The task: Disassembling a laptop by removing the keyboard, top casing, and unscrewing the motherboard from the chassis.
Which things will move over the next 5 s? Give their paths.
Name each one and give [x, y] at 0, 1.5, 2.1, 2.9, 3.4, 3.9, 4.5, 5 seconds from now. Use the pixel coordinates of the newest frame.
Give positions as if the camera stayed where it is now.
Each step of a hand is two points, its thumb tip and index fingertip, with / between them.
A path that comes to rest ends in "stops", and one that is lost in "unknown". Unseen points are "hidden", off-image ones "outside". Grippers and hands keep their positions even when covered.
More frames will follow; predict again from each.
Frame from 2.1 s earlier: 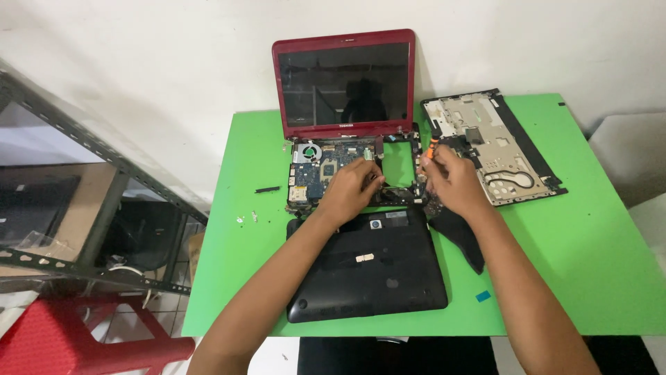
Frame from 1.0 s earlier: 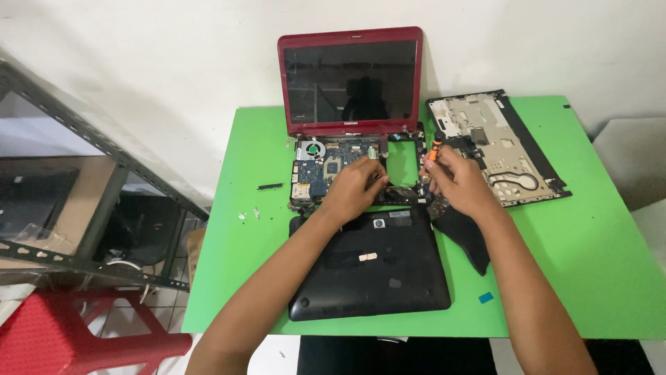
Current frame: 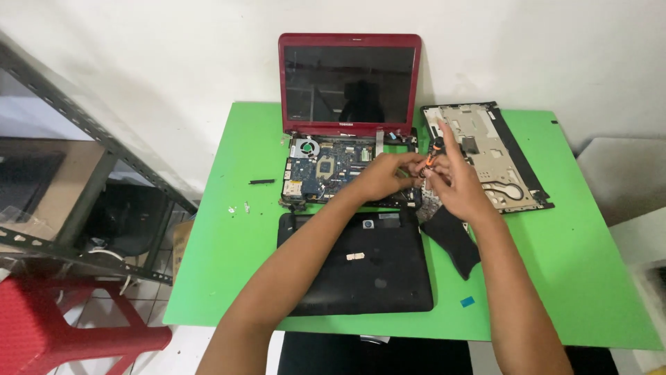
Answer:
left hand: [421, 184]/[430, 161] [419, 178]/[427, 165] [419, 179]/[425, 168] [422, 178]/[424, 169] [418, 180]/[422, 172] stops
right hand: [427, 173]/[443, 120] [437, 152]/[432, 136] [426, 156]/[424, 140] [425, 158]/[428, 142] [427, 158]/[437, 141] [423, 153]/[427, 144] [418, 157]/[428, 148] [427, 154]/[442, 146]

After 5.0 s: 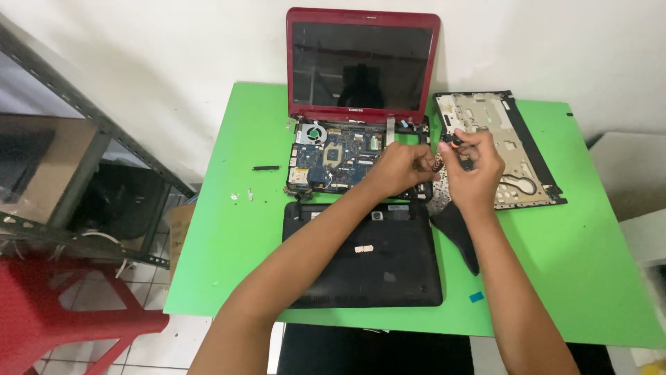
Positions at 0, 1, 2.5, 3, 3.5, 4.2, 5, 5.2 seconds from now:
left hand: [434, 179]/[432, 167] [437, 177]/[442, 165] [444, 179]/[436, 164] [446, 176]/[446, 159] [452, 177]/[449, 159] [444, 178]/[442, 161] [435, 171]/[442, 157] [435, 175]/[438, 160]

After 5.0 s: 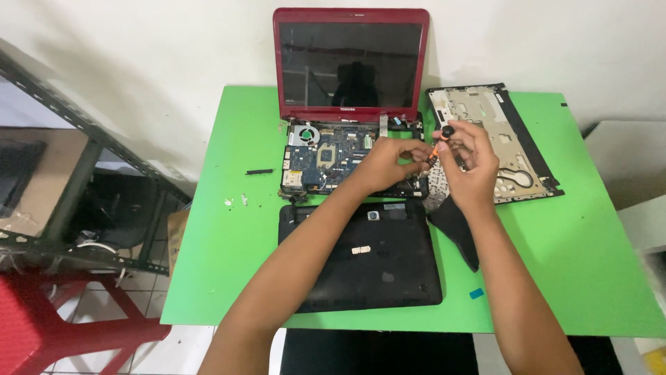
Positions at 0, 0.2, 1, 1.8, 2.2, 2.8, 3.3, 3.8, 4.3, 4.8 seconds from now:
orange and black screwdriver: [438, 147] [437, 150] [441, 152] [447, 153] [445, 153] [441, 150] [439, 148] [439, 148] [448, 147] [464, 138]
left hand: [429, 168]/[434, 153] [429, 172]/[431, 156] [425, 170]/[431, 160] [413, 172]/[418, 165] [415, 173]/[420, 166] [427, 174]/[437, 159] [436, 169]/[438, 152] [433, 173]/[434, 152] [416, 165]/[423, 152] [418, 167]/[426, 157]
right hand: [441, 143]/[449, 123] [433, 145]/[446, 129] [442, 145]/[439, 124] [457, 138]/[458, 118] [452, 139]/[453, 121] [445, 146]/[457, 110] [441, 143]/[444, 123] [441, 144]/[443, 130] [457, 138]/[460, 124] [484, 130]/[485, 122]

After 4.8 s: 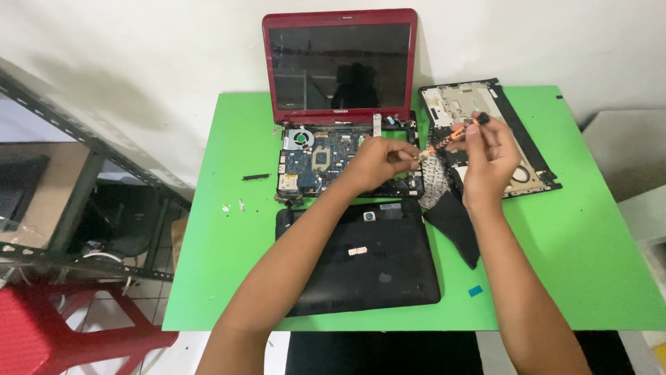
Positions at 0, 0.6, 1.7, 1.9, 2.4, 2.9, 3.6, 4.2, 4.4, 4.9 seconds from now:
orange and black screwdriver: [455, 135] [452, 141] [460, 143] [447, 152] [441, 147] [454, 141] [454, 143] [446, 161] [455, 174] [452, 193]
tiny dark screw: [419, 157] [263, 197] [248, 196] stops
left hand: [412, 167]/[420, 156] [264, 197]/[260, 195] [286, 165]/[289, 164] [377, 170]/[380, 171] [401, 173]/[403, 165] [414, 183]/[404, 172] [406, 169]/[405, 164] [402, 180]/[400, 176] stops
right hand: [474, 127]/[475, 119] [464, 131]/[467, 130] [473, 128]/[475, 136] [459, 135]/[457, 131] [448, 134]/[449, 131] [464, 128]/[462, 127] [465, 128]/[463, 126] [446, 150]/[459, 151] [460, 165]/[472, 171] [464, 186]/[473, 194]

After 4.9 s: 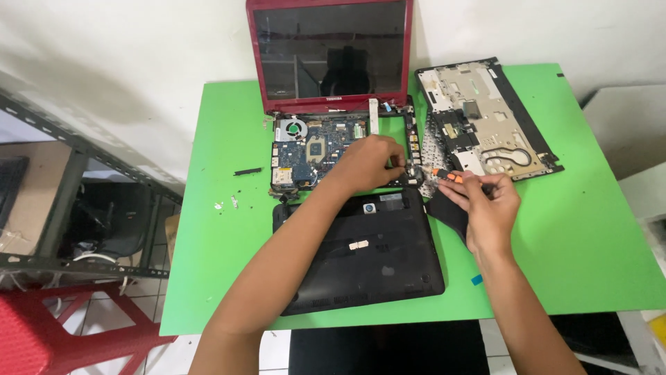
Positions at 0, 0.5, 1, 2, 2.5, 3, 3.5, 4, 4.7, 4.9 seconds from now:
orange and black screwdriver: [456, 179] [465, 173] [455, 178] [457, 176] [460, 175] [461, 176] [472, 168] [458, 116] [451, 154] [444, 158]
right hand: [468, 172]/[478, 179] [485, 166]/[490, 171] [465, 171]/[472, 171] [470, 167]/[474, 170] [474, 168]/[478, 169] [474, 170]/[479, 170] [488, 160]/[492, 160] [481, 100]/[476, 103] [427, 164]/[432, 156] [427, 173]/[429, 161]

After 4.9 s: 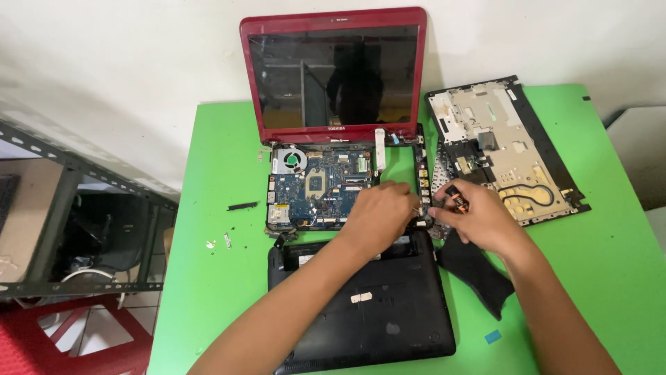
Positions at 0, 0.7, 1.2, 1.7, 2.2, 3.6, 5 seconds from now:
left hand: [408, 214]/[408, 211] [415, 214]/[414, 212] [417, 212]/[415, 208] [414, 210]/[411, 207] [412, 208]/[409, 206] [412, 208]/[409, 206] [404, 201]/[411, 213]

